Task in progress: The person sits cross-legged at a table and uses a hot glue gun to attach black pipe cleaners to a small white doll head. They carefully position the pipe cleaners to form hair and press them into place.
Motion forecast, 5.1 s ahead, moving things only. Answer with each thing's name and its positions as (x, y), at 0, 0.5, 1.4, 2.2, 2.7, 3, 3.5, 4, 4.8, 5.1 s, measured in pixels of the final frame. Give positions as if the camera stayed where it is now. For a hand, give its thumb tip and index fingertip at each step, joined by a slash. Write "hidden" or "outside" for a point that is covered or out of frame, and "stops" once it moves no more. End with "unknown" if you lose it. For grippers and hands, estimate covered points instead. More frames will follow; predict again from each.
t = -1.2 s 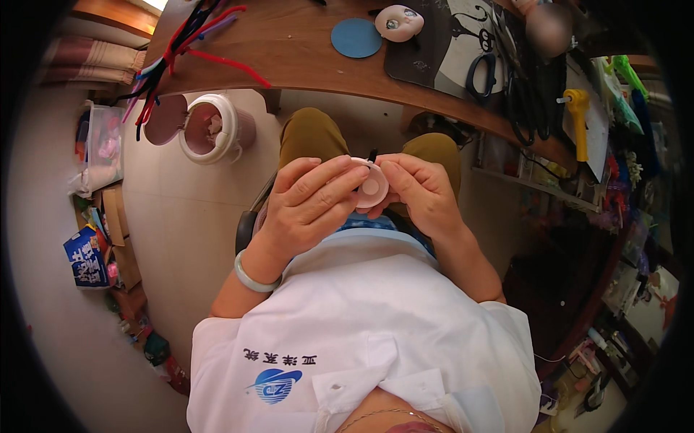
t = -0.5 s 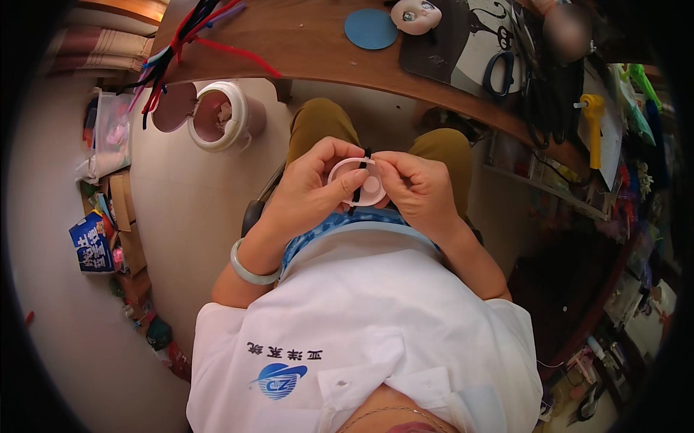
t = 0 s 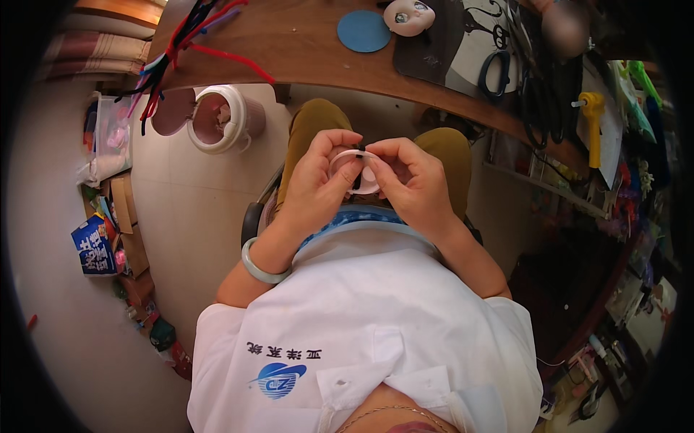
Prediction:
pale pink doll head half-shell: (356, 172) (355, 166) (361, 177) (350, 155) (356, 152) (364, 165) (362, 156) (357, 162) (363, 165) (354, 159)
short black pipe cleaner: (358, 176) (358, 163) hidden (359, 151) (360, 160) (361, 165) (357, 154) (355, 159) (367, 155) (354, 158)
left hand: (355, 163)/(356, 143) (357, 164)/(362, 152) (354, 167)/(358, 160) (344, 158)/(347, 139) (343, 153)/(354, 134) (349, 142)/(366, 138) (357, 165)/(366, 143) (353, 160)/(360, 149) (360, 163)/(365, 156) (348, 160)/(355, 149)
right hand: (374, 163)/(371, 155) (373, 156)/(373, 152) (370, 158)/(371, 159) (372, 159)/(368, 137) (375, 144)/(366, 139) (376, 134)/(374, 151) (373, 138)/(374, 147) (371, 148)/(371, 148) (384, 136)/(379, 145) (370, 146)/(372, 139)

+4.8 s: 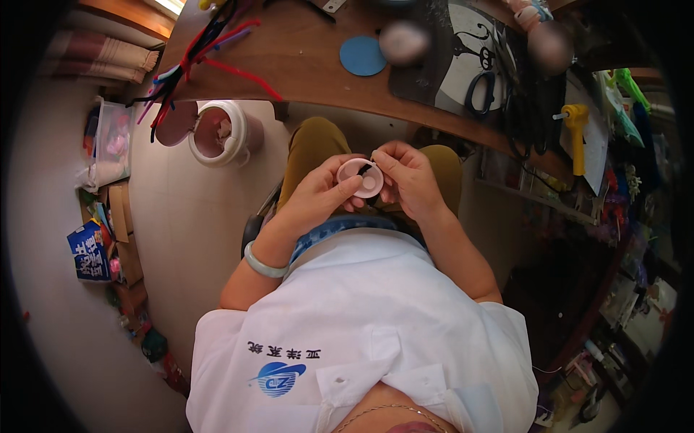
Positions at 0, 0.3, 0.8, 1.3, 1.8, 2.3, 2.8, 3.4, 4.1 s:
pale pink doll head half-shell: (360, 179) (351, 174) (355, 167) (362, 163) (347, 179) (365, 163) (365, 161) (372, 159) (349, 162)
short black pipe cleaner: (363, 170) (351, 173) (356, 166) (362, 158) (363, 158) (365, 158) (365, 157) (372, 156) (346, 157)
left hand: (357, 177)/(362, 171) (346, 175)/(352, 164) (344, 166)/(349, 151) (354, 177)/(356, 141) (362, 177)/(358, 158) (332, 162)/(343, 150) (328, 159)/(336, 155) (328, 156)/(340, 153) (352, 162)/(348, 146)
right hand: (379, 153)/(375, 160) (367, 161)/(368, 155) (368, 158)/(367, 160) (388, 155)/(377, 155) (378, 166)/(375, 171) (394, 154)/(389, 158) (399, 160)/(394, 162) (414, 157)/(402, 159) (380, 178)/(381, 169)

